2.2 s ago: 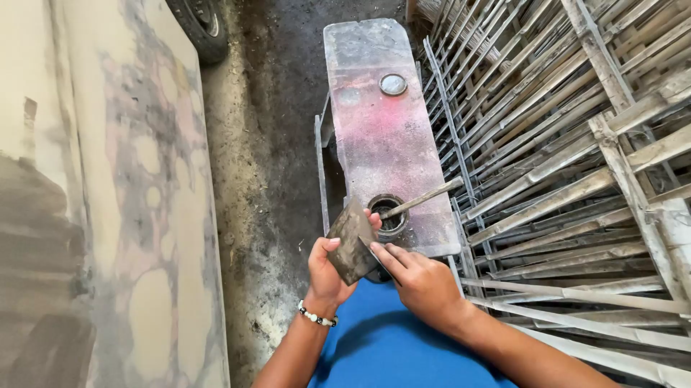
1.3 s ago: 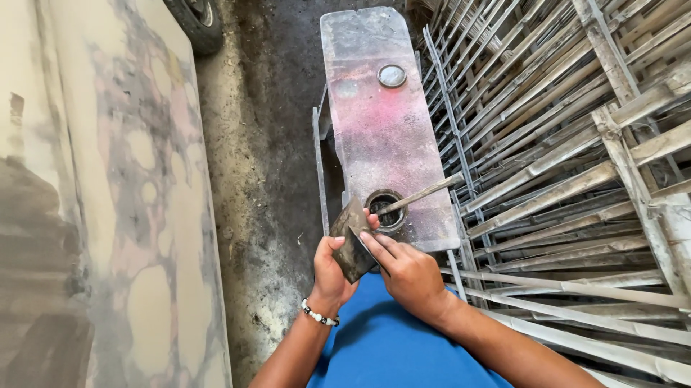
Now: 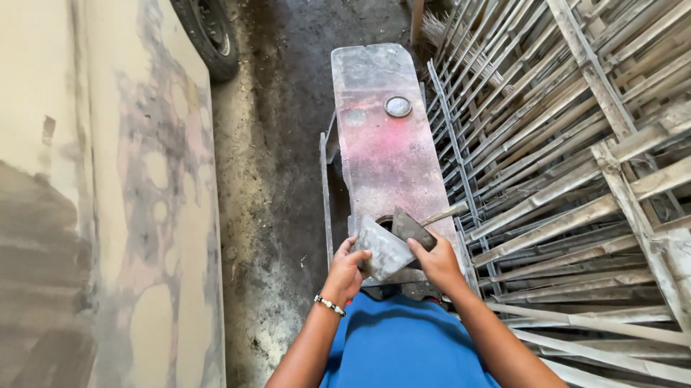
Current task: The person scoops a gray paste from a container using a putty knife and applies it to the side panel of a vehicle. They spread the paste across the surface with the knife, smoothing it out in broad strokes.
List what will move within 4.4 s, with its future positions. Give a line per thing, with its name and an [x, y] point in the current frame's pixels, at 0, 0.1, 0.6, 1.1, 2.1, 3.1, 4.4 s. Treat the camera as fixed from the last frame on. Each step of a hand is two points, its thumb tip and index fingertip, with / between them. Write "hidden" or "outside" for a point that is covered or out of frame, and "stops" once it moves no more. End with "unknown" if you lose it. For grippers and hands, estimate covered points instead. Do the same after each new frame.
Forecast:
wide metal putty knife: [381, 250] [383, 254] [385, 272] [379, 262] [373, 266] [369, 236] [355, 272]
wide metal putty knife: [411, 231] [415, 231] [421, 242] [404, 257] [393, 263] [372, 264] [401, 258]
left hand: [368, 253]/[365, 236] [366, 255]/[366, 237] [383, 263]/[395, 262] [393, 239]/[393, 260] [372, 235]/[376, 237] [359, 225]/[369, 214] [336, 260]/[365, 234]
right hand: [410, 242]/[410, 236] [415, 240]/[416, 232] [430, 224]/[428, 224] [403, 236]/[404, 243] [405, 264]/[396, 247] [384, 280]/[372, 256] [402, 252]/[401, 247]

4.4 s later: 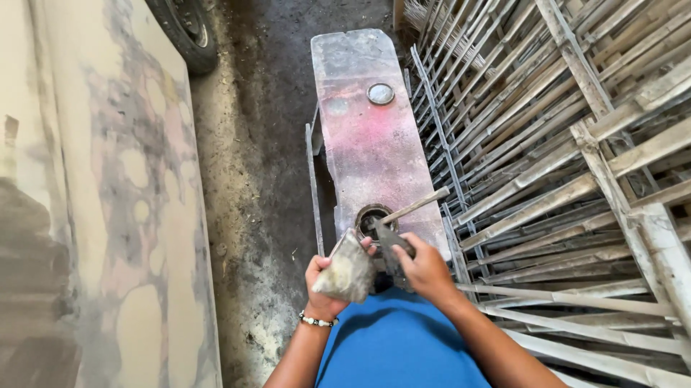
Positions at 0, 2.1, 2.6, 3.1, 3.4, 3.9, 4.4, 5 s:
wide metal putty knife: [347, 269] outside hidden hidden hidden [280, 268] [310, 304] [359, 315]
wide metal putty knife: [394, 254] hidden hidden hidden hidden [289, 370] [438, 314] [448, 284]
long wooden stirring stick: [415, 206] [415, 206] [415, 206] [415, 206] [415, 206] [415, 206] [415, 206] [425, 249]
left hand: [328, 257]/[356, 231] outside outside [278, 287]/[275, 288] [290, 274]/[279, 268] [267, 279]/[261, 269] [279, 291]/[289, 284] [340, 306]/[353, 297]

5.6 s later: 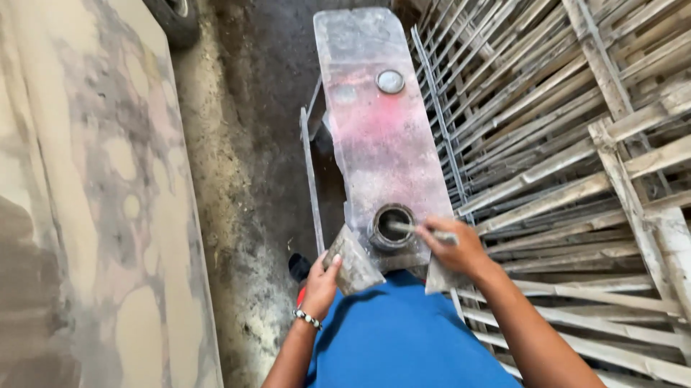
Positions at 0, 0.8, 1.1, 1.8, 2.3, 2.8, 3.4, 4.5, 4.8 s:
wide metal putty knife: [351, 263] [355, 243] [357, 229] [380, 213] [384, 217] [388, 214] [386, 217] [381, 223] [368, 225]
wide metal putty knife: [443, 274] [461, 261] [488, 271] [512, 297] [539, 337] [535, 327] [522, 317] [461, 284] [467, 301]
long wooden stirring stick: [425, 232] [440, 220] [462, 222] [474, 233] [488, 265] [497, 260] [488, 248] [454, 229] [460, 215]
left hand: [340, 257]/[346, 254] [335, 232]/[346, 229] [336, 219]/[344, 217] [352, 199]/[367, 197] [361, 200]/[375, 204] [360, 197]/[378, 198] [357, 200]/[375, 200] [349, 210]/[366, 205] [333, 211]/[353, 206]
right hand: [419, 232]/[422, 229] [445, 214]/[442, 221] [480, 217]/[474, 223] [490, 243]/[483, 235] [505, 289]/[497, 278] [537, 259]/[518, 259] [533, 249]/[510, 266] [465, 227]/[452, 248] [453, 258]/[445, 288]

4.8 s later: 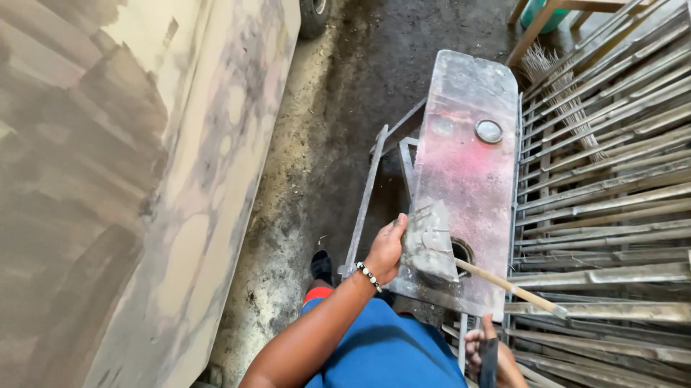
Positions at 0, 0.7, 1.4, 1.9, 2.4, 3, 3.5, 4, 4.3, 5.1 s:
wide metal putty knife: [430, 242] [347, 185] [311, 156] [324, 115] [317, 49] outside [288, 4] [278, 63] [266, 57] [262, 44]
wide metal putty knife: [488, 362] [389, 274] [342, 147] [355, 106] [373, 32] [331, 23] [300, 6] outside outside [290, 16]
left hand: [403, 216]/[422, 219] [326, 163]/[345, 166] [284, 141]/[295, 156] [297, 103]/[309, 102] [298, 51]/[306, 69] outside [306, 17]/[283, 11] [262, 79]/[264, 77] [255, 71]/[255, 69] [248, 63]/[251, 57]
right hand: [489, 315]/[468, 339] [398, 254]/[392, 254] [351, 142]/[338, 142] [364, 97]/[356, 100] [377, 18]/[374, 19] [332, 20]/[325, 17] outside outside outside [304, 19]/[275, 14]

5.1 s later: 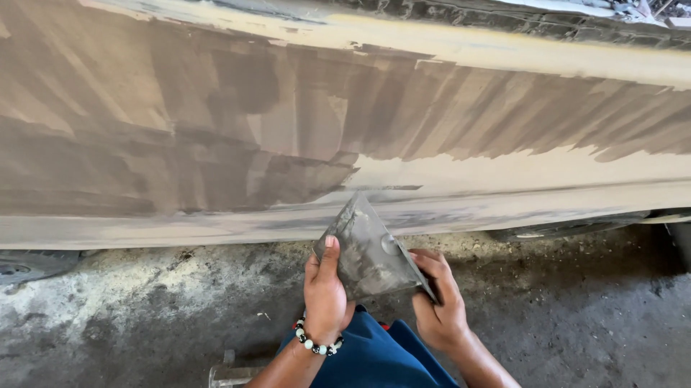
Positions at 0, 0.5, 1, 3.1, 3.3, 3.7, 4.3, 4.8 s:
wide metal putty knife: [365, 250] [355, 255] [350, 247] hidden hidden [238, 280] [230, 276] [236, 288]
wide metal putty knife: [419, 275] [437, 280] [383, 256] [314, 210] [335, 196] [305, 218] [312, 217] [363, 168]
left hand: [330, 241]/[346, 237] [318, 257]/[338, 244] [336, 267]/[361, 257] unknown
right hand: [424, 293]/[414, 257] [432, 278]/[425, 250] [392, 287]/[375, 250] [311, 229]/[300, 212] [324, 220]/[314, 200] [298, 232]/[293, 219] [315, 231]/[310, 217] [351, 186]/[340, 168]

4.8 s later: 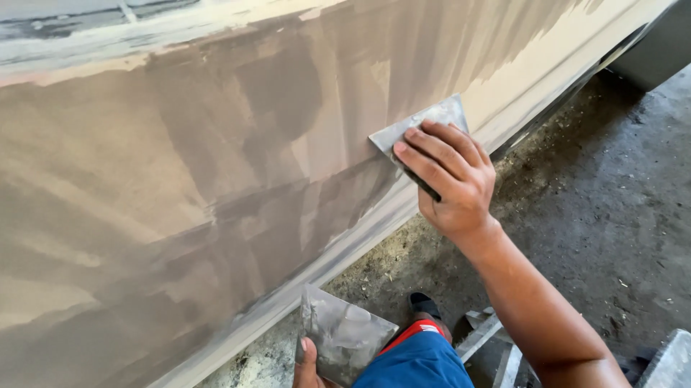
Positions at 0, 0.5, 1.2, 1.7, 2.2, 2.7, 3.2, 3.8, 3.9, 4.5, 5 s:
wide metal putty knife: [342, 334] [339, 328] [351, 294] [354, 306] [345, 312] [353, 313] [352, 311] [350, 286] [350, 291] [351, 300] [350, 303]
wide metal putty knife: [419, 134] [385, 217] [465, 200] [450, 125] [411, 189] [449, 118] [404, 195] [452, 181] [464, 145] [430, 143] [437, 146]
left hand: [306, 341]/[317, 319] [300, 337]/[309, 312] [316, 307]/[327, 291] [346, 329]/[323, 312] [309, 324]/[318, 309] [317, 323]/[320, 302] [348, 334]/[322, 316] [320, 300]/[330, 285] [320, 303]/[328, 286] [318, 308]/[323, 296] [316, 310]/[318, 297]
right hand: [416, 156]/[401, 147] [389, 236]/[376, 226] [457, 204]/[454, 185] [431, 151]/[424, 141] [399, 207]/[390, 201] [442, 145]/[428, 133] [402, 216]/[390, 205] [458, 194]/[458, 175] [469, 162]/[467, 145] [411, 166]/[403, 158] [433, 174]/[423, 164]

